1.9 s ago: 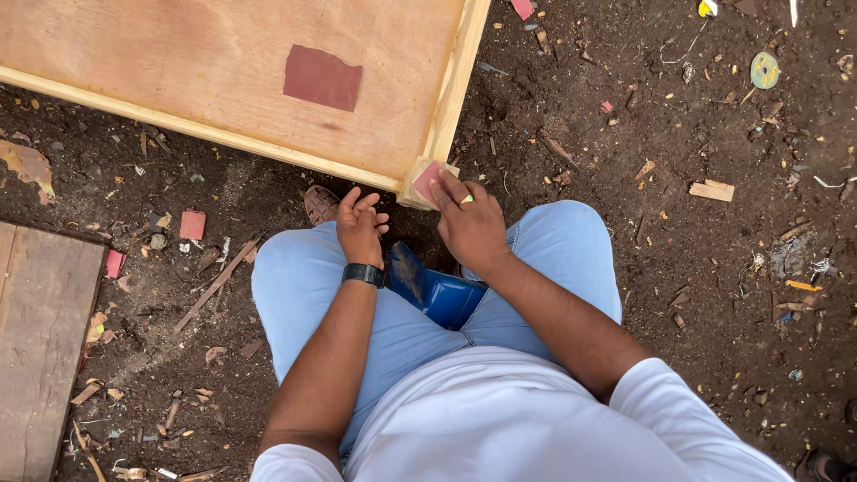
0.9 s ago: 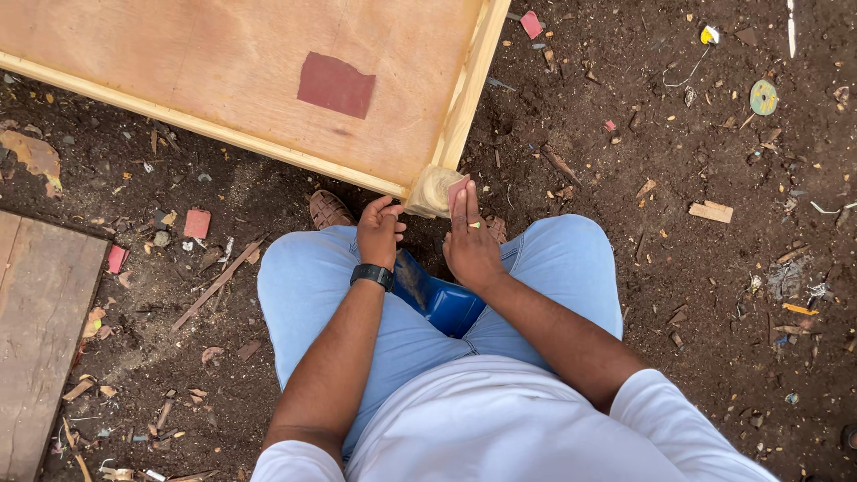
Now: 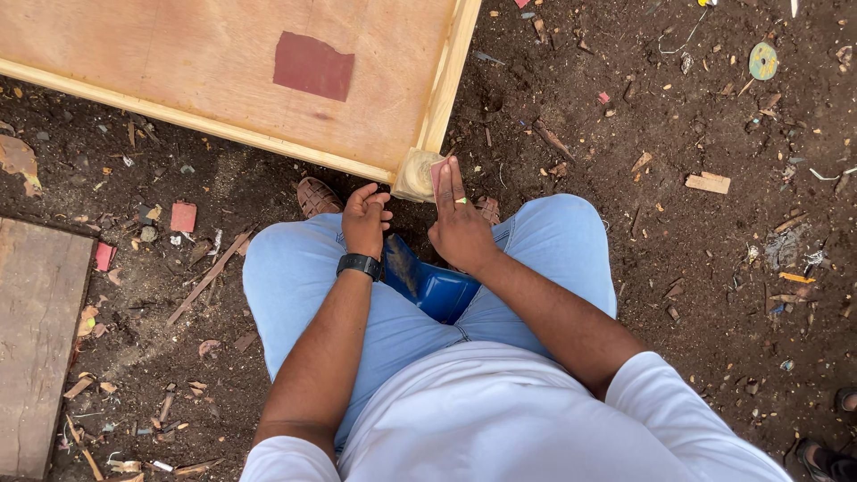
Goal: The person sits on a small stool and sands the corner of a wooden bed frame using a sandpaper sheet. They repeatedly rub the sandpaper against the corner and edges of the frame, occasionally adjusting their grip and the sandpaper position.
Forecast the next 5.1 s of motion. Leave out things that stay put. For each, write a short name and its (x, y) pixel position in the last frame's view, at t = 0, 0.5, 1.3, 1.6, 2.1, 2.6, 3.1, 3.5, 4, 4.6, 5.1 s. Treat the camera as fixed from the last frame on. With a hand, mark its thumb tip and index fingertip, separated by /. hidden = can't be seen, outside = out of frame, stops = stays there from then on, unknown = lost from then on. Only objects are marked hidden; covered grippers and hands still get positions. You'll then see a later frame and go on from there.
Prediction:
folded red sandpaper: (439, 178) (459, 200) (437, 177) (441, 191) (437, 191) (451, 169) (447, 171) (448, 184) (432, 158) (412, 150) (405, 160)
left hand: (378, 202)/(376, 188) (379, 203)/(377, 189) (381, 201)/(380, 188) (380, 201)/(378, 188) (376, 198)/(380, 188) (386, 190)/(387, 185) (500, 308)/(492, 257) (397, 196)/(395, 192) (352, 172)/(354, 173) (353, 167)/(355, 169) (360, 174)/(363, 173)
right hand: (442, 222)/(449, 165) (461, 231)/(468, 178) (455, 217)/(446, 167) (456, 222)/(442, 175) (462, 222)/(436, 183) (479, 210)/(455, 165) (468, 219)/(455, 164) (469, 225)/(454, 178) (457, 199)/(436, 151) (443, 181)/(414, 139) (437, 193)/(406, 150)

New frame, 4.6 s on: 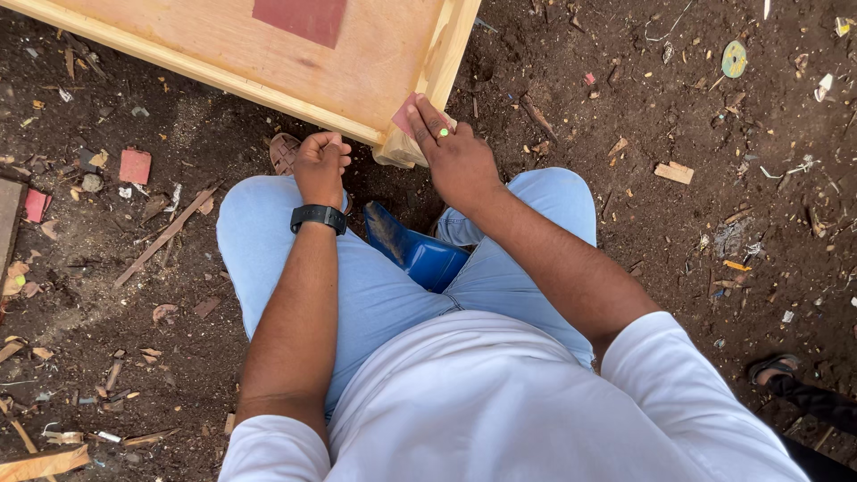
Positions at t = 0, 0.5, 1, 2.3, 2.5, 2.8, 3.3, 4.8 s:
folded red sandpaper: (410, 119) (403, 129) (410, 151) (412, 143) (422, 168) (404, 177) (368, 170) (325, 175)
left hand: (337, 139)/(339, 141) (344, 148)/(346, 147) (347, 149)/(350, 148) (349, 151)/(352, 152) (369, 160)/(370, 166) (405, 182)/(407, 186) (373, 156)/(366, 146) (325, 160)/(316, 148)
right hand: (442, 155)/(414, 107) (437, 168)/(406, 118) (433, 175)/(413, 134) (433, 180)/(410, 139) (437, 203)/(423, 163) (409, 219)/(410, 173) (444, 219)/(446, 181) (431, 223)/(430, 197)

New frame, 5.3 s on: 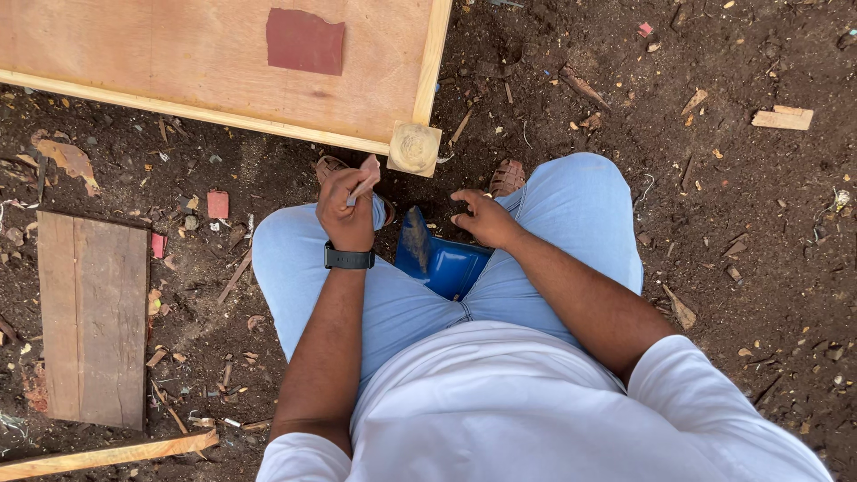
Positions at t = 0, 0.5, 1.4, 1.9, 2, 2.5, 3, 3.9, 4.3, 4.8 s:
folded red sandpaper: (364, 181) (389, 169) (417, 193) (422, 182) stops
left hand: (368, 182)/(363, 173) (395, 178)/(392, 158) (408, 191)/(418, 195) (414, 171)/(417, 180) (416, 174)/(411, 180) (423, 177)/(415, 183) (418, 175)/(418, 184) (412, 174)/(420, 178) (414, 174)/(420, 184) (412, 177)/(419, 185)
right hand: (455, 220)/(455, 197) (459, 221)/(460, 200) (447, 204)/(443, 200) (451, 200)/(450, 188) (451, 202)/(451, 188) (454, 207)/(449, 190) (459, 209)/(455, 188) stops

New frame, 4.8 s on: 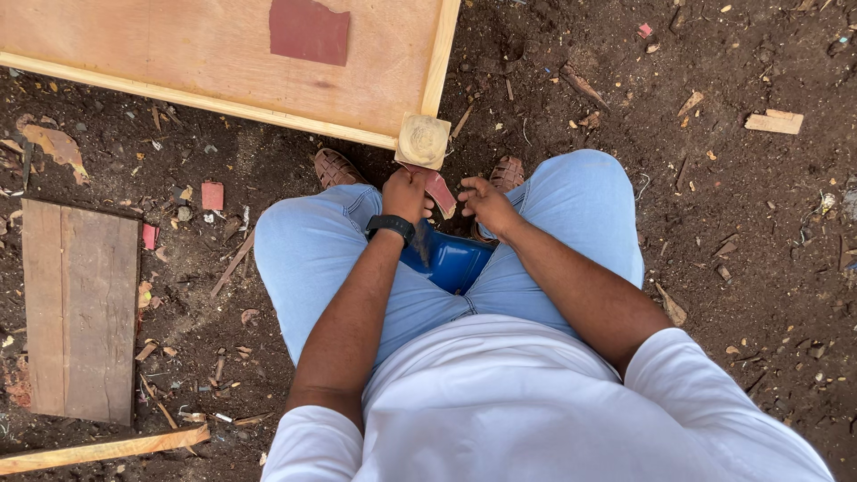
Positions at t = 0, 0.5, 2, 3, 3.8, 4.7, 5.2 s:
folded red sandpaper: (434, 186) (439, 196) (450, 196) (439, 196) (450, 200) (415, 185) (417, 186)
left hand: (421, 175)/(427, 184) (423, 177)/(431, 182) (409, 192)/(396, 200) (410, 190)/(399, 203) (415, 197)/(404, 212) (408, 160)/(414, 159) (407, 163)/(413, 158)
right hand: (469, 206)/(462, 186) (465, 202)/(458, 190) (451, 190)/(444, 186) (442, 188)/(432, 181) (454, 197)/(446, 187) (424, 178)/(417, 169) (443, 179)/(442, 162)

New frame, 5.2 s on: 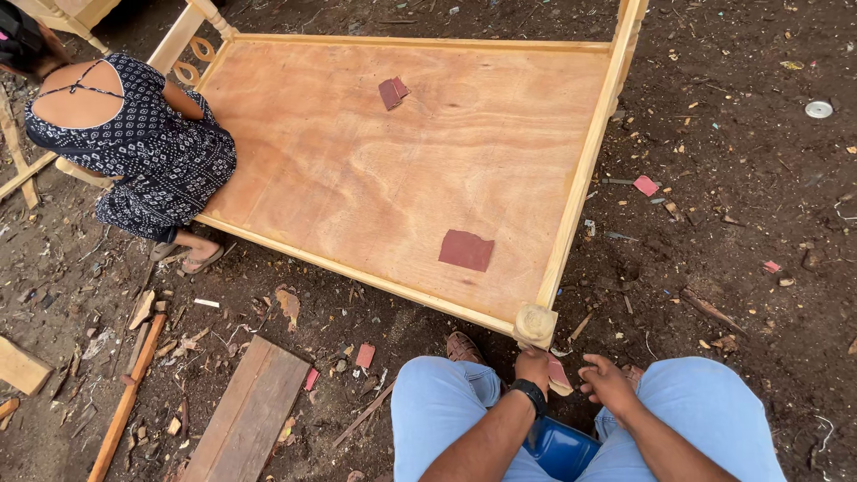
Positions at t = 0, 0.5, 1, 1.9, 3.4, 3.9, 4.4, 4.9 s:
folded red sandpaper: (556, 374) (548, 386) (546, 381) (536, 377) (513, 355) (515, 359) (517, 372) (511, 360)
left hand: (548, 351)/(554, 348) (539, 376)/(538, 360) (540, 375)/(535, 357) (532, 371)/(522, 349) (519, 372)/(509, 336) stops
right hand: (581, 371)/(581, 357) (577, 388)/(576, 373) (574, 391)/(572, 376) (572, 394)/(571, 381) (566, 403)/(567, 391) stops

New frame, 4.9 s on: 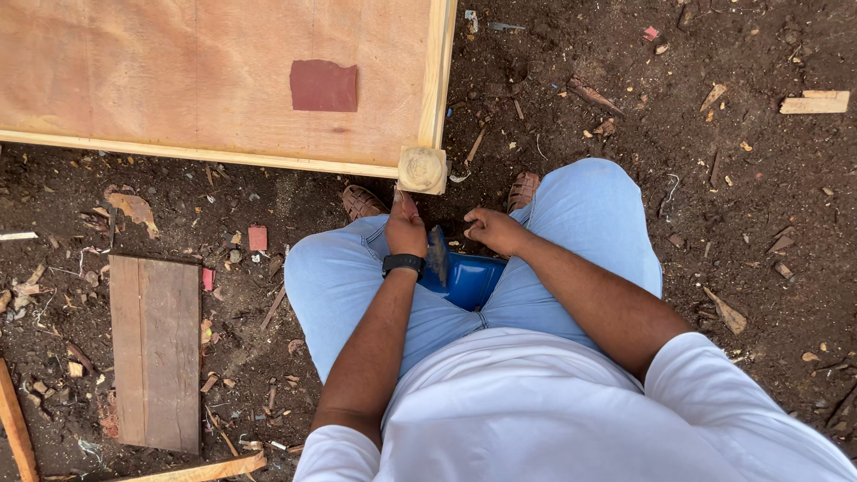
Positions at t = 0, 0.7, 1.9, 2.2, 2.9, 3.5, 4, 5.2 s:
folded red sandpaper: (406, 209) (399, 204) (402, 206) (395, 204) (398, 204) (386, 192) (393, 191) (399, 210)
left hand: (413, 214)/(398, 187) (404, 206)/(398, 176) (404, 217)/(403, 193) (404, 213)/(399, 185) (403, 212)/(404, 189) (395, 196)/(394, 171) (398, 203)/(399, 168) (407, 223)/(395, 187)

